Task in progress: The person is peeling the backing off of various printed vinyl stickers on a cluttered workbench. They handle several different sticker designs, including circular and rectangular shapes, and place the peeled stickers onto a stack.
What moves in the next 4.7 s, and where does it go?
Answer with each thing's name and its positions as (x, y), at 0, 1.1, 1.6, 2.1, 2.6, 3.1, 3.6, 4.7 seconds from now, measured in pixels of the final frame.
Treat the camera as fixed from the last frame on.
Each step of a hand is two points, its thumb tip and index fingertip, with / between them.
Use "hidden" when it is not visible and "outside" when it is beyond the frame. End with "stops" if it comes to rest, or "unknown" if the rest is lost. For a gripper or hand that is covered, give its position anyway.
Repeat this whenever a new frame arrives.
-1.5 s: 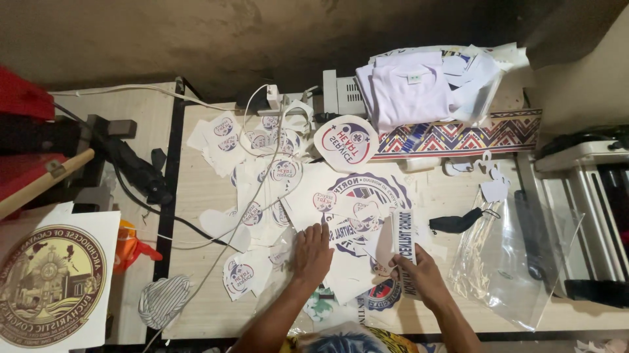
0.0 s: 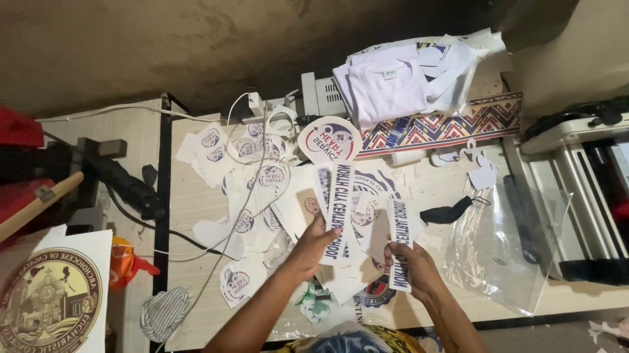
stack of school-name sticker strips: (337, 211) (309, 213) (307, 216) (310, 214) (299, 215) (309, 226) (304, 223) (301, 241)
school-name sticker strip: (400, 245) (385, 243) (388, 232) (387, 237) (383, 251) (373, 247) (369, 245) (377, 256)
left hand: (342, 230)/(343, 209) (320, 223)/(310, 211) (317, 221)/(308, 210) (317, 222)/(313, 208) (310, 223)/(310, 200) (313, 221)/(320, 206) (313, 220)/(321, 208) (269, 206)/(282, 202)
right hand: (393, 244)/(390, 243) (361, 254)/(363, 249) (362, 244)/(364, 247) (365, 249)/(367, 247) (368, 254)/(367, 248) (357, 250)/(356, 244) (347, 251)/(348, 250) (370, 245)/(359, 234)

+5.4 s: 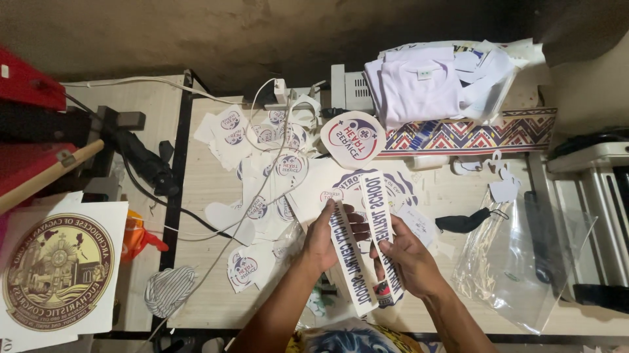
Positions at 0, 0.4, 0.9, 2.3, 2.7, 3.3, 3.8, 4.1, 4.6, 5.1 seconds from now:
stack of school-name sticker strips: (350, 257) (347, 262) (359, 263) (338, 238) (341, 238) (347, 238) (329, 238) (329, 238) (335, 245) (340, 238)
left hand: (329, 200)/(352, 210) (335, 201)/(362, 219) (340, 206)/(354, 211) (296, 193)/(311, 190) (307, 197)/(301, 188) (309, 198)/(306, 187) (291, 196)/(298, 185) (293, 197)/(301, 188) (299, 200)/(305, 191) (305, 205)/(319, 207)
right hand: (381, 243)/(374, 219) (383, 253)/(380, 250) (355, 268)/(347, 258) (361, 259)/(359, 258) (367, 268)/(372, 264) (371, 262)/(374, 237) (367, 267)/(367, 265) (364, 269)/(364, 269) (362, 269)/(354, 255) (376, 269)/(377, 259)

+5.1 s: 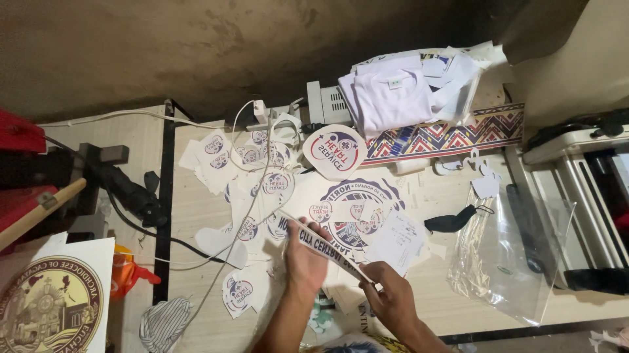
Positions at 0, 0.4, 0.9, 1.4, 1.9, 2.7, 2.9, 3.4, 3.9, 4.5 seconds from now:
stack of school-name sticker strips: (327, 251) (332, 249) (302, 256) (335, 257) (330, 258) (306, 264) (318, 271) (317, 266) (310, 261) (324, 266)
clear plastic bag: (506, 259) (506, 259) (506, 259) (506, 259) (506, 259) (510, 245) (509, 249) (479, 235) (503, 254) (517, 259)
left hand: (290, 222)/(305, 221) (315, 230)/(326, 226) (293, 239)/(288, 232) (296, 230)/(287, 216) (288, 223)/(292, 209) (291, 236)/(305, 237) (305, 241)/(319, 242) (306, 236)/(321, 239) (303, 238)/(316, 240) (309, 236)/(323, 238)
right hand: (366, 278)/(366, 268) (350, 280)/(343, 256) (357, 302)/(331, 276) (359, 274)/(345, 256) (353, 278)/(337, 275) (525, 271)/(570, 264) (525, 267)/(565, 258) (502, 251)/(522, 245) (532, 256)/(547, 244) outside

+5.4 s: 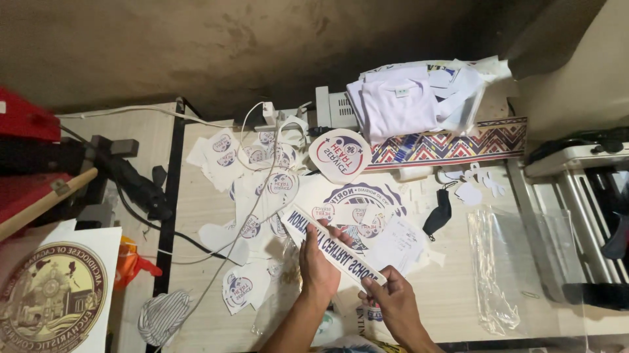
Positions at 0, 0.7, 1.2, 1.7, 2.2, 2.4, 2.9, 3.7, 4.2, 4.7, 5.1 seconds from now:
stack of school-name sticker strips: (332, 249) (333, 263) (335, 259) (327, 251) (330, 259) (326, 252) (346, 256) (349, 256) stops
left hand: (309, 226)/(326, 223) (306, 224)/(307, 212) (300, 226)/(311, 216) (314, 235)/(328, 241) (289, 220)/(303, 217) (309, 224)/(323, 220) (349, 252)/(359, 247) (356, 257)/(359, 249) (350, 254)/(360, 248) (350, 254)/(358, 253) (350, 255)/(360, 254)
right hand: (367, 280)/(371, 283) (352, 300)/(346, 277) (365, 284)/(354, 273) (362, 297)/(350, 266) (362, 287)/(352, 266) (358, 284)/(345, 280) (377, 254)/(376, 241) (357, 243)/(363, 244) (363, 238)/(362, 243) (356, 248)/(365, 225) (354, 248)/(363, 229)

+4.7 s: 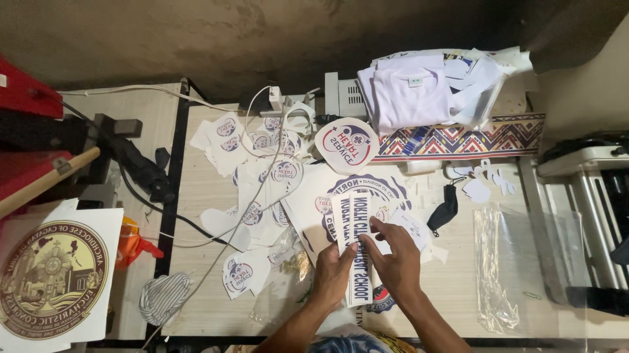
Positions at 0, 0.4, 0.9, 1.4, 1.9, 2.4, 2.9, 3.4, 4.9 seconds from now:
right hand: (362, 240)/(373, 217) (361, 239)/(371, 220) (365, 236)/(378, 226) (376, 233)/(382, 224) (381, 230)/(380, 223) (376, 235)/(374, 231) stops

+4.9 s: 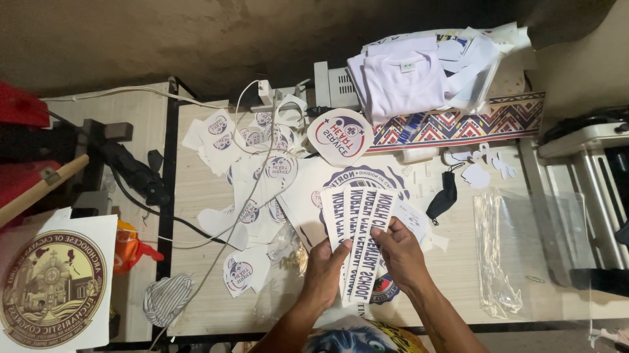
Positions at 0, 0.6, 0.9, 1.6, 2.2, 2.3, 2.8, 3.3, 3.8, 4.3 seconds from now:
right hand: (374, 230)/(373, 225) (370, 235)/(373, 225) (371, 235)/(371, 225) (367, 238)/(375, 223) (365, 235)/(369, 222) (367, 237)/(371, 223) (365, 240)/(373, 206) (365, 241)/(371, 225) (364, 234)/(370, 210) (367, 239)/(374, 228)

